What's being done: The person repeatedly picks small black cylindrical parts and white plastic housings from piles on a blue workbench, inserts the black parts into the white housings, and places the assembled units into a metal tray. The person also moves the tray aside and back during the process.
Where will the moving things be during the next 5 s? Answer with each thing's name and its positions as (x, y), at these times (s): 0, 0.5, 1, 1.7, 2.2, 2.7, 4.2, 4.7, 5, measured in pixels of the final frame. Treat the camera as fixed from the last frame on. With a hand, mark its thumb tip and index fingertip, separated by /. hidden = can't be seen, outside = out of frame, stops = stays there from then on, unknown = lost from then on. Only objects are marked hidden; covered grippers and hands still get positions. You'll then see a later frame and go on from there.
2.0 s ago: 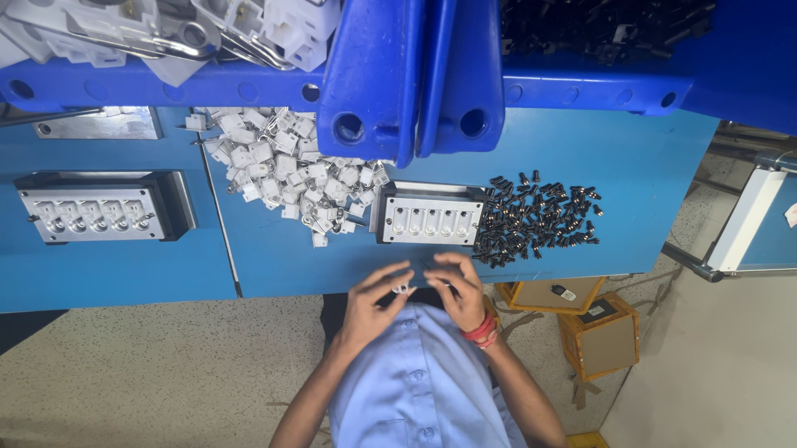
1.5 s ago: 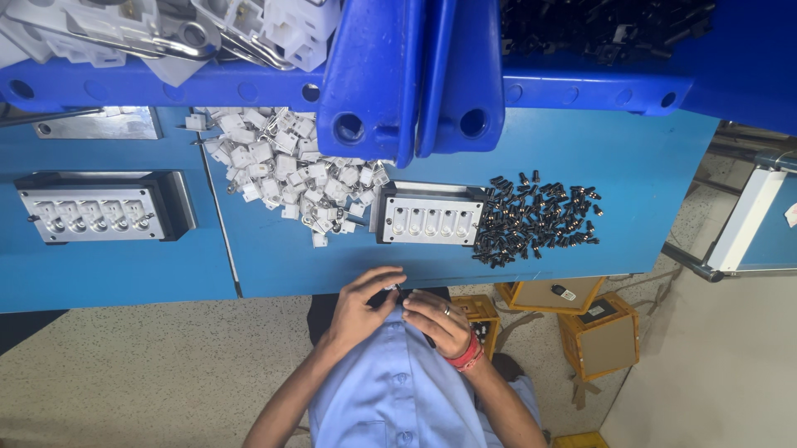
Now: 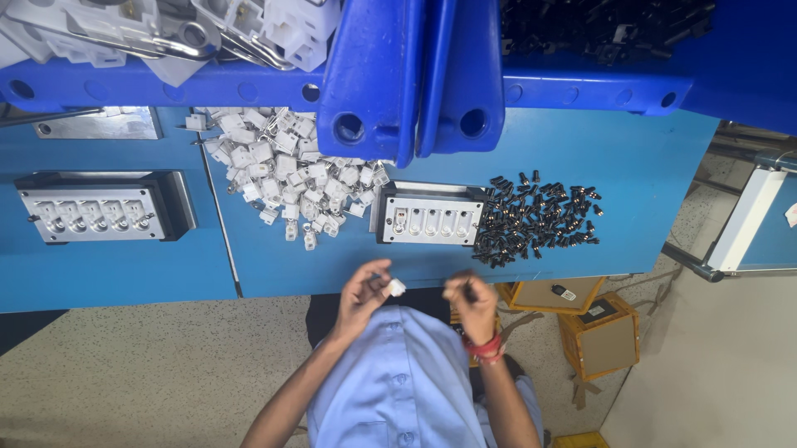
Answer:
white plastic housing: (396, 287) (416, 306) (409, 308) (404, 313) (404, 294) (402, 297) (415, 221) stops
white plastic housing: hidden hidden hidden hidden hidden hidden (320, 247) (335, 267) (390, 292)
left hand: (391, 291)/(391, 268) (414, 300)/(423, 288) (407, 299)/(408, 274) (401, 315)/(413, 299) (414, 298)/(416, 283) (401, 302)/(413, 284) (335, 267)/(324, 242) (338, 273)/(322, 256) (397, 301)/(383, 287)
right hand: (446, 285)/(448, 280) (429, 295)/(430, 280) (419, 314)/(418, 296) (403, 317)/(419, 310) (441, 288)/(435, 277) (419, 334)/(415, 326) (466, 271)/(473, 259) (467, 260)/(471, 251) (442, 285)/(441, 277)

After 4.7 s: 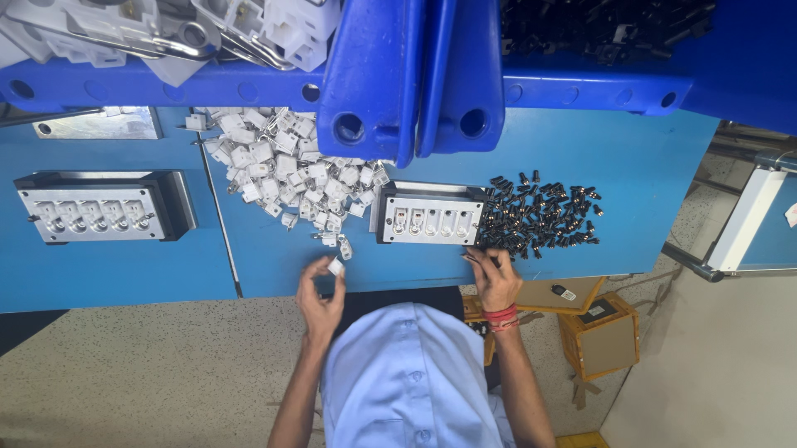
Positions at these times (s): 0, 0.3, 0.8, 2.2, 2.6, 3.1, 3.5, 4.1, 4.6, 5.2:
white plastic housing: (336, 266) (391, 291) (406, 304) (416, 287) (433, 222) stops
white plastic housing: (345, 249) (345, 249) (345, 249) (345, 249) (350, 254) (397, 284) (408, 299) (399, 302) (402, 295) (445, 256)
left hand: (339, 272)/(323, 256) (397, 301)/(383, 287) (404, 307)/(410, 284) (398, 315)/(399, 276) (348, 265)/(346, 250) (404, 291)/(399, 280) (410, 301)/(415, 278) (403, 307)/(408, 287) (405, 302)/(411, 283) (357, 267)/(354, 253)
right hand: (468, 259)/(472, 250) (443, 284)/(442, 276) (407, 305)/(414, 297) (412, 296)/(419, 275) (441, 240)/(454, 216) (468, 262)/(469, 257) (417, 304)/(423, 292) (411, 305)/(417, 294) (428, 335)/(423, 324) (440, 263)/(448, 246)

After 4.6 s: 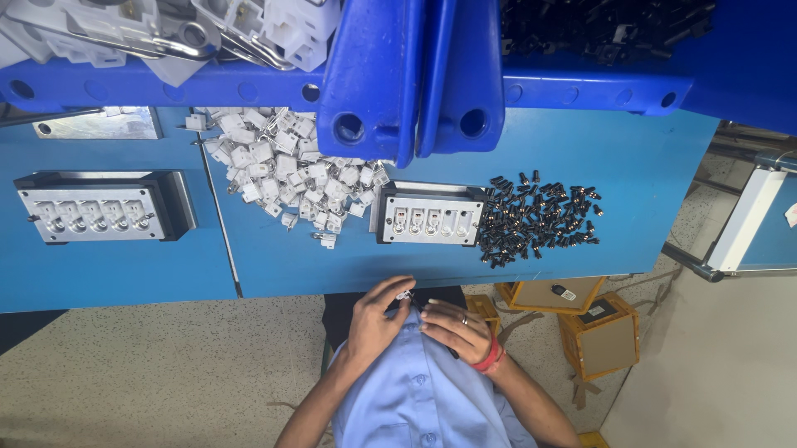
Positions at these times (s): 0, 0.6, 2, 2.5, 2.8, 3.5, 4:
white plastic housing: (403, 295) (446, 256) (449, 222) stops
white plastic housing: hidden hidden (390, 305) (396, 295) (403, 300) (396, 296) (403, 286)
left hand: (406, 302)/(412, 283) (358, 267)/(355, 253) (385, 305)/(399, 289) (385, 292)/(401, 277) (419, 311)/(416, 287) (399, 303)/(405, 282) (409, 295)/(415, 272)
right hand: (430, 335)/(425, 324) (441, 263)/(450, 246) (397, 307)/(407, 295) (407, 318)/(411, 307) (429, 296)/(426, 288) (428, 357)/(424, 346) (439, 340)/(433, 330)

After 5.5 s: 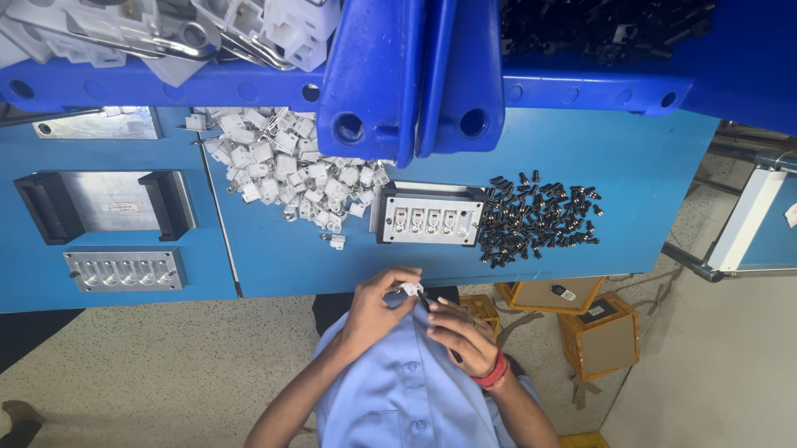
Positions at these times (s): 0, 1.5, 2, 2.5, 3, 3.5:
five-slot metal tray: (431, 220) (431, 220) (431, 220) (431, 220) (431, 228) (103, 236)
white plastic housing: (400, 220) (400, 220) (400, 220) (400, 220) (399, 225) (55, 234)
white plastic housing: (416, 220) (416, 220) (416, 220) (416, 220) (416, 228) (80, 236)
white plastic housing: (433, 221) (433, 221) (433, 221) (433, 221) (432, 229) (104, 236)
white plastic housing: (448, 221) (448, 221) (448, 221) (448, 221) (449, 230) (128, 237)
white plastic housing: (410, 289) (397, 296) (406, 295) (468, 257) (464, 232) (152, 237)
thin black hand tool: (431, 312) (416, 323) (426, 312) hidden hidden hidden
left hand: (415, 297)/(415, 276) (400, 297)/(411, 283) (413, 302)/(421, 281) (447, 299)/(438, 256) (424, 251)/(422, 239) (107, 250)/(105, 240)
right hand: (439, 328)/(432, 329) (419, 344)/(420, 340) (431, 330)/(429, 326) (463, 267)/(473, 247) (471, 256)/(492, 225) (411, 275)/(419, 259)

